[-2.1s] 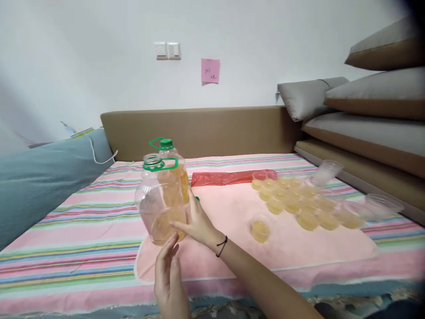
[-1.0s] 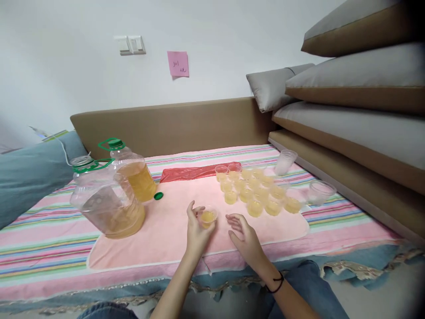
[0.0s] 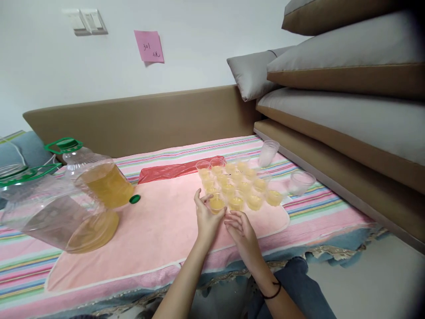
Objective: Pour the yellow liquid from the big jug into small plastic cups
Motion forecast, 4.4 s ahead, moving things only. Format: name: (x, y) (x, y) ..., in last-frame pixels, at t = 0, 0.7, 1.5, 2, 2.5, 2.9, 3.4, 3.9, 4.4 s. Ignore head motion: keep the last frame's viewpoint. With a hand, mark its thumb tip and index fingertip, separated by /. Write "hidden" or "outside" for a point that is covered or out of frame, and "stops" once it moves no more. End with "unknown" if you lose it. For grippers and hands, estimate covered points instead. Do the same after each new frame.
small clear plastic cup: (299, 183) (299, 183) (299, 183) (299, 183) (299, 183) (299, 182) (265, 190) (230, 214) (226, 221)
small clear plastic cup: (301, 181) (301, 181) (301, 181) (301, 181) (301, 181) (301, 180) (269, 187) (233, 210) (230, 216)
left hand: (223, 207)/(201, 190) (222, 208)/(201, 191) (222, 208)/(201, 192) (220, 214)/(200, 199) (208, 244)/(209, 250) (204, 256)/(207, 267) (239, 238)/(226, 215) (223, 236)/(215, 219) (219, 242)/(212, 227)

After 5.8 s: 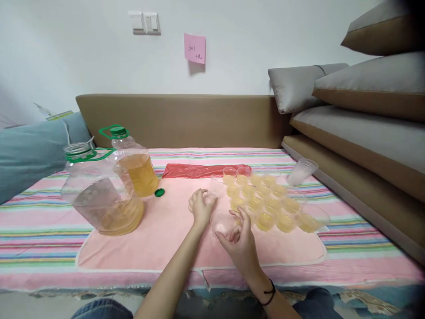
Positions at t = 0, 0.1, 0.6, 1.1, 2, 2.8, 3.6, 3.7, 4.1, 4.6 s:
open clear jug with green handle: (102, 193) (102, 193) (102, 193) (102, 193) (102, 193) (90, 201) (228, 298) (251, 315) outside outside
left hand: (214, 198)/(208, 192) (214, 200)/(209, 194) (214, 207)/(208, 201) (189, 215)/(191, 218) (67, 235)/(55, 235) (49, 234)/(49, 233) (171, 287)/(193, 235) outside/(222, 250) outside/(248, 256) outside/(256, 269)
right hand: (220, 231)/(236, 209) (218, 231)/(234, 208) (220, 232)/(235, 207) (222, 234)/(238, 208) (106, 234)/(128, 197) (74, 225)/(114, 183) outside/(255, 244) outside/(279, 256) outside/(306, 266) outside/(300, 269)

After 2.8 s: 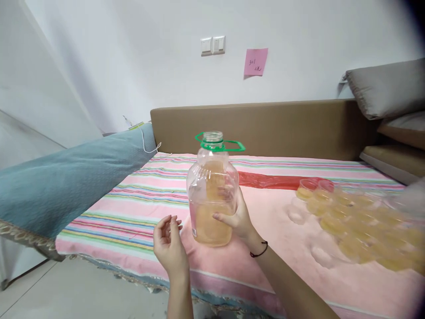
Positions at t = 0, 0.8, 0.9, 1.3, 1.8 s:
open clear jug with green handle: (212, 193) outside outside outside outside
left hand: (174, 219)/(169, 218) (364, 312)/(325, 247) outside/(386, 277) outside/(418, 294) outside
right hand: (213, 214)/(224, 179) outside outside outside outside

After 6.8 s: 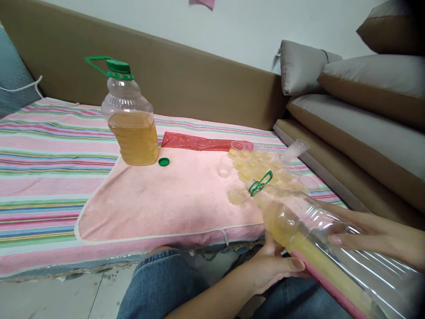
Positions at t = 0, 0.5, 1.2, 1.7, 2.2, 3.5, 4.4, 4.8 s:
open clear jug with green handle: (329, 248) (331, 248) (318, 243) (200, 179) (122, 163) (109, 157) stops
small clear plastic cup: (237, 193) (237, 193) (237, 193) (237, 193) (237, 193) (239, 192) (229, 139) (215, 146)
left hand: (308, 271)/(297, 231) (306, 265)/(290, 222) (275, 235)/(259, 197) (106, 202)/(102, 208) (76, 228)/(85, 243) (221, 198)/(227, 186) (228, 199)/(232, 191) (226, 200)/(232, 194)

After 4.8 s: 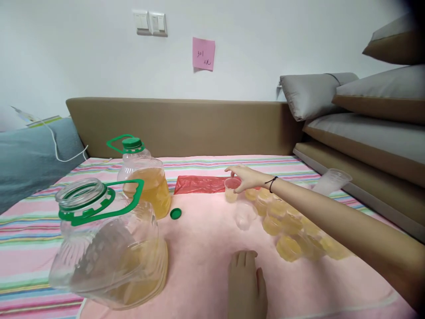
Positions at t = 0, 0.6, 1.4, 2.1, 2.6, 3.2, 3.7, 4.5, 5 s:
small plastic cup of yellow liquid: (290, 246) (290, 246) (290, 246) (290, 246) (290, 246) (290, 246) (294, 246) (294, 264) (294, 265)
small clear plastic cup: (245, 216) (245, 216) (245, 216) (246, 216) (251, 223) (253, 257) (252, 260) (255, 260) (258, 262)
left hand: (255, 273)/(261, 259) (258, 277)/(264, 263) (259, 277)/(266, 263) (256, 269)/(261, 256) (249, 260)/(249, 246) (266, 271)/(239, 228) (266, 276)/(245, 247) (264, 277)/(246, 248) (268, 282)/(252, 252)
right hand: (236, 191)/(225, 173) (241, 194)/(228, 174) (243, 194)/(229, 174) (250, 228)/(236, 208) (262, 232)/(240, 210) (312, 253)/(301, 227) (295, 252)/(304, 241) (285, 266)/(297, 249) (290, 272)/(297, 248)

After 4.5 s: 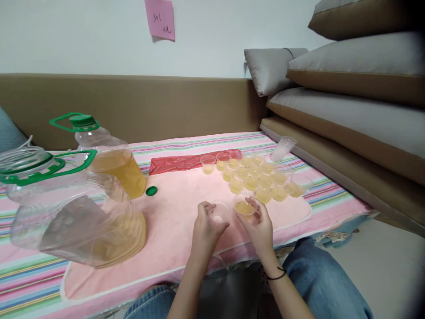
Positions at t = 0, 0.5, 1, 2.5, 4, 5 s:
right hand: (238, 212)/(248, 199) (241, 214)/(245, 197) (240, 214)/(243, 196) (239, 215)/(239, 197) (239, 212)/(248, 195) (242, 201)/(253, 194)

